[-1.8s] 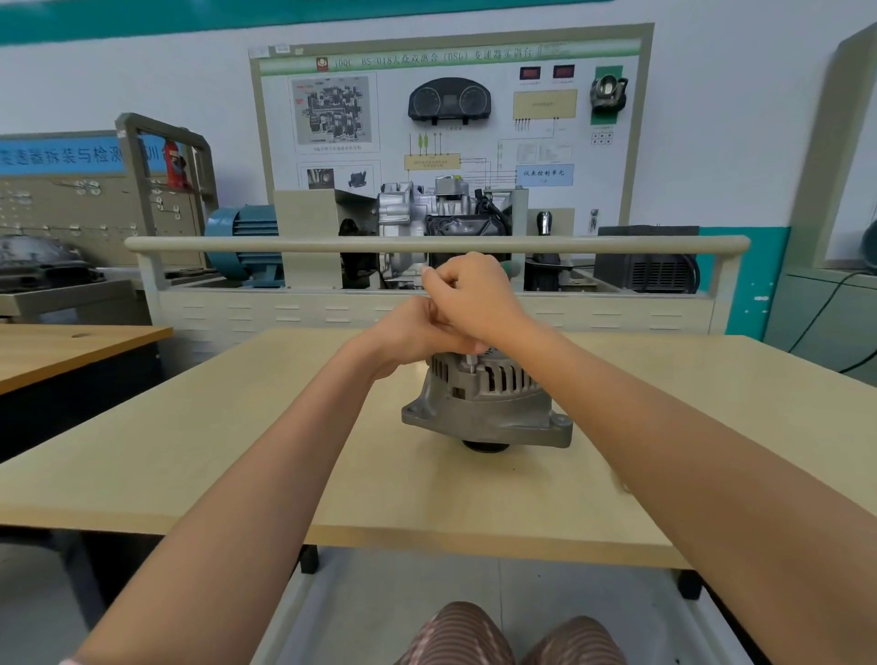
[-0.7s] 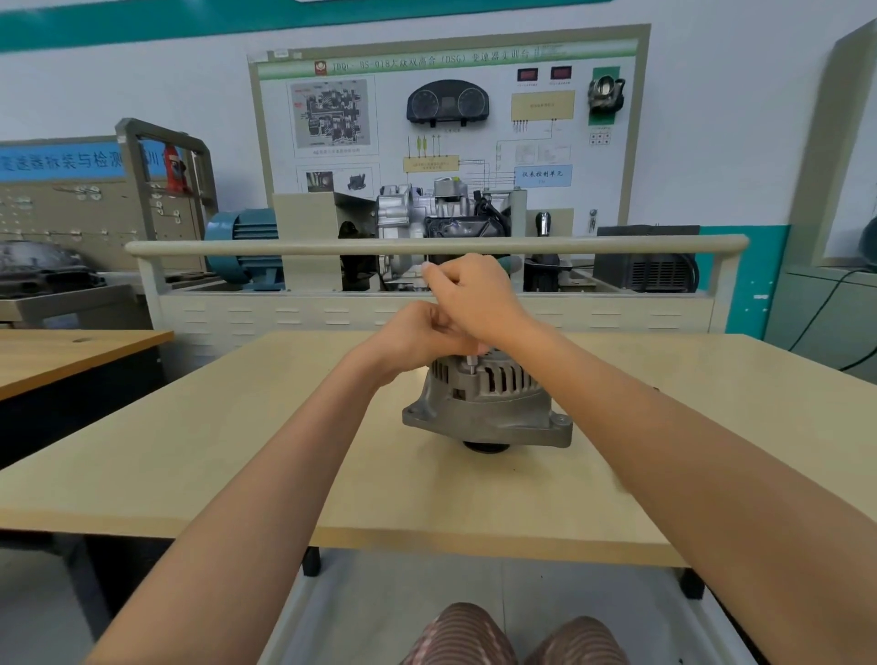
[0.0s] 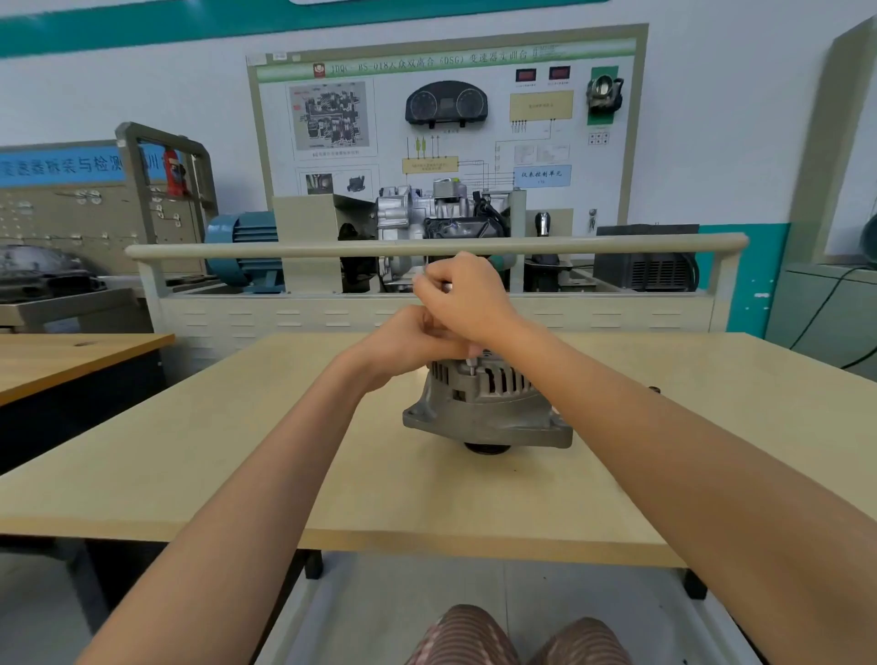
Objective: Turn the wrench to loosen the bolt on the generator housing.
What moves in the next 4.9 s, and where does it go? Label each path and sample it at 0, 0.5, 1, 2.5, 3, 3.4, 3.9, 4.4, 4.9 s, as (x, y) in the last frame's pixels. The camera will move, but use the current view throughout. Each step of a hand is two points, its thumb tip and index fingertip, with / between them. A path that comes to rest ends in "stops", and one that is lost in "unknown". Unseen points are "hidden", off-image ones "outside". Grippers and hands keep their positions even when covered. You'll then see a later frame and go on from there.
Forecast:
ratchet wrench with green and gray handle: (484, 270) (525, 277) (504, 281) (548, 290) (490, 276) (541, 285) (463, 274) (527, 270) (477, 282)
left hand: (473, 352)/(475, 338) (467, 350)/(468, 332) (479, 348)/(474, 355) (471, 352)/(473, 354) (477, 349)/(475, 353) (481, 344)/(469, 347) (470, 350)/(459, 353) (476, 344)/(472, 308) (481, 349)/(464, 354)
right hand: (419, 274)/(448, 299) (433, 267)/(459, 299) (435, 281)/(458, 297) (474, 283)/(475, 299) (427, 270)/(454, 297) (452, 275)/(462, 289) (423, 269)/(443, 296) (424, 266)/(456, 287) (440, 270)/(467, 293)

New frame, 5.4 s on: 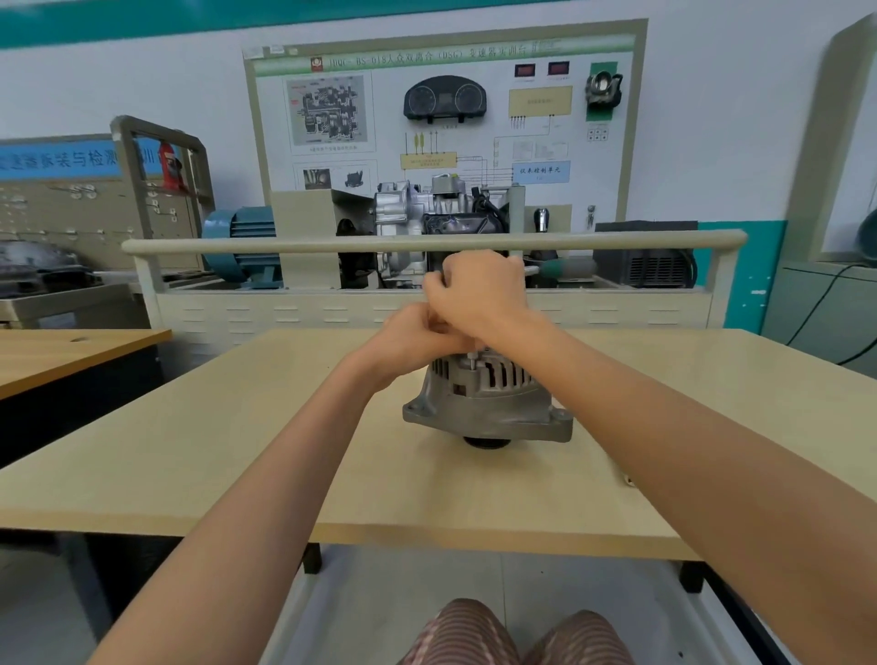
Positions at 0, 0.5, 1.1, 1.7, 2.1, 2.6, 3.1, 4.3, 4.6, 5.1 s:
ratchet wrench with green and gray handle: (525, 273) (542, 280) (473, 273) (505, 270) (527, 269) (504, 274) (551, 286) (507, 272) (544, 280) (542, 271)
right hand: (431, 264)/(454, 297) (452, 267)/(471, 292) (437, 259)/(463, 290) (437, 269)/(463, 294) (441, 271)/(464, 295) (437, 278)/(460, 291) (473, 268)/(473, 280) (439, 274)/(461, 292) (451, 264)/(466, 284) (450, 269)/(466, 289)

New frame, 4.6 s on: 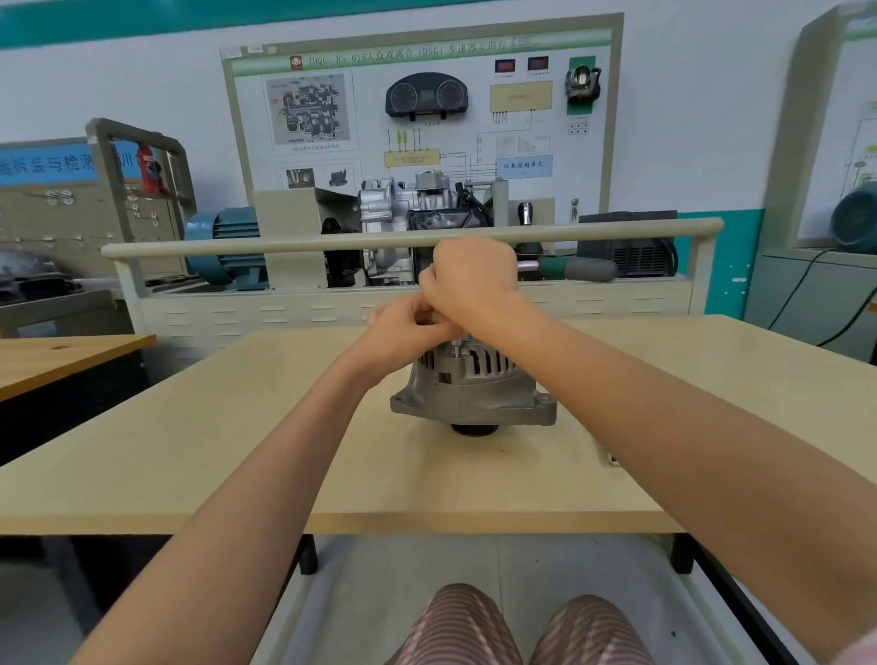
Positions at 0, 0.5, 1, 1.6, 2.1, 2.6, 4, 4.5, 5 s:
ratchet wrench with green and gray handle: (525, 267) (523, 259) (484, 260) (504, 247) (529, 270) (476, 257) (495, 260) (528, 268) (497, 262)
right hand: (433, 255)/(449, 274) (433, 259)/(448, 278) (421, 271)/(449, 276) (411, 267)/(434, 285) (454, 262)/(454, 276) (410, 264)/(437, 280) (420, 274)/(452, 279) (454, 267)/(444, 268) (435, 279)/(444, 282)

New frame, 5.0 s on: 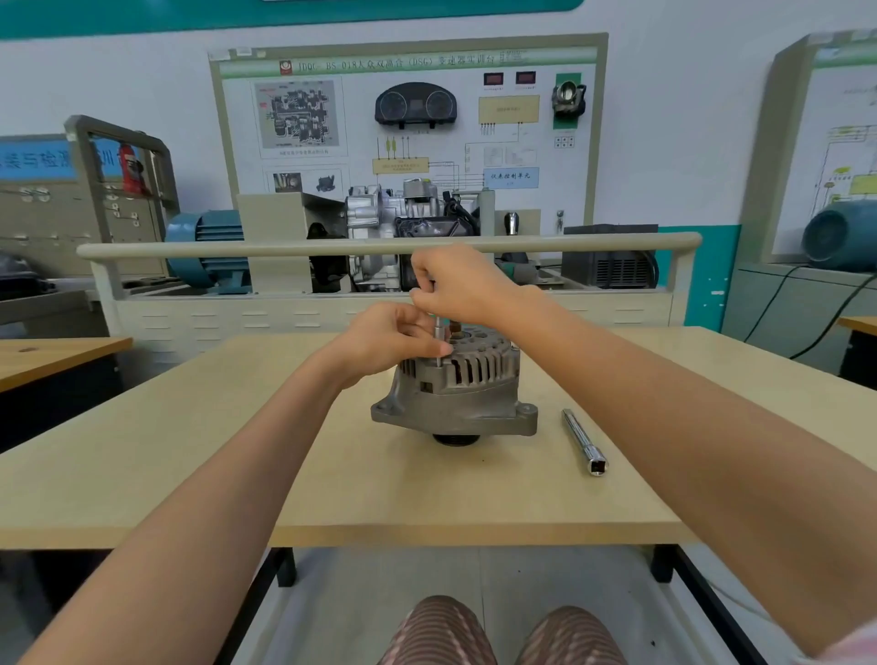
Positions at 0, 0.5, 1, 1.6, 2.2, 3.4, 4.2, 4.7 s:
ratchet wrench with green and gray handle: (480, 271) (491, 264) (507, 272) (478, 264) (489, 261) (496, 261) (491, 264) (485, 263)
left hand: (450, 353)/(432, 345) (449, 360)/(434, 346) (450, 354)/(433, 352) (455, 355)/(425, 355) (454, 355)/(421, 357) (452, 353)/(427, 358) (457, 349)/(423, 357) (456, 346)/(428, 366)
right hand: (418, 287)/(427, 291) (414, 280)/(425, 285) (448, 276)/(435, 286) (411, 285)/(427, 287) (406, 281)/(420, 284) (416, 270)/(421, 285) (411, 271)/(426, 287) (400, 281)/(427, 292)

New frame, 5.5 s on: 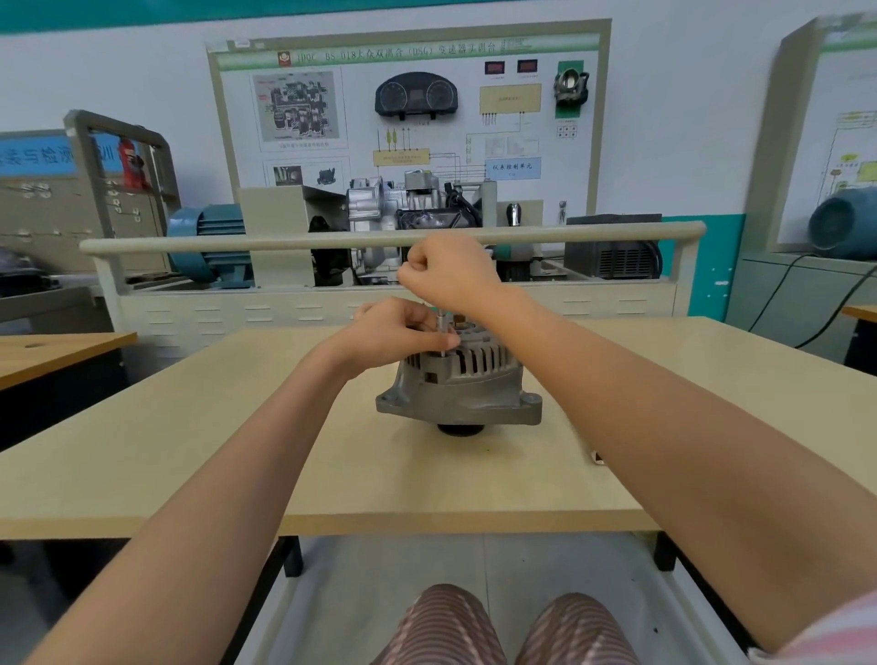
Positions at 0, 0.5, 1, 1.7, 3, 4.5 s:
ratchet wrench with green and gray handle: (485, 256) (498, 249) (477, 259) (484, 254) (462, 253) (506, 255)
right hand: (411, 267)/(432, 275) (428, 260)/(421, 272) (410, 267)/(433, 271) (410, 270)/(428, 275) (401, 271)/(420, 274) (421, 256)/(435, 271)

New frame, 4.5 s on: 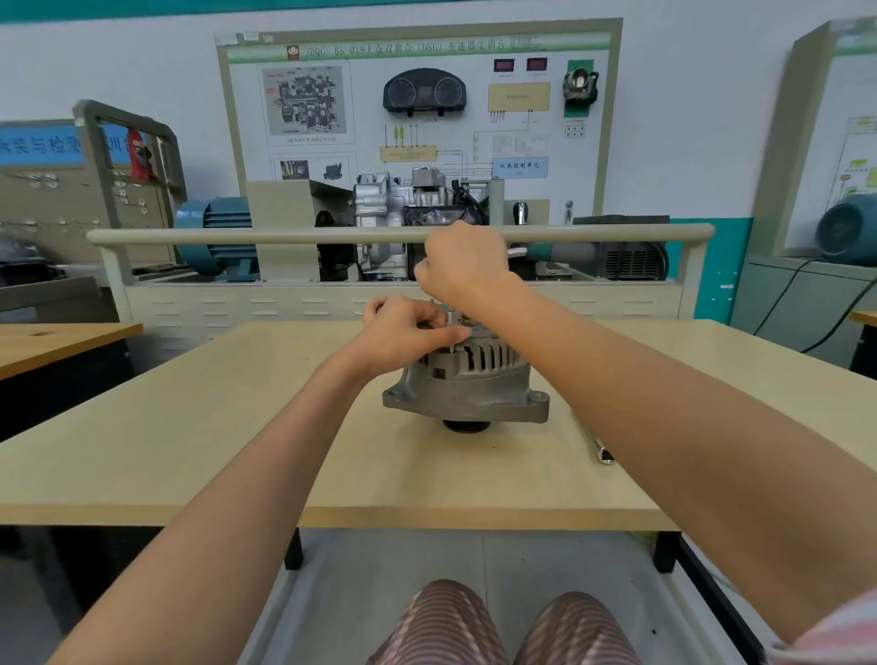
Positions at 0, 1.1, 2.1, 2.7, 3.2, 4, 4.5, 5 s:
ratchet wrench with green and gray handle: (517, 252) (513, 247) (537, 270) (509, 246) (506, 247) (534, 265) (454, 256) (526, 258)
right hand: (431, 251)/(445, 267) (427, 255)/(443, 264) (460, 256)/(464, 261) (429, 257)/(441, 265) (416, 255)/(436, 270) (456, 252)/(459, 260) (413, 256)/(435, 285) (467, 255)/(460, 252)

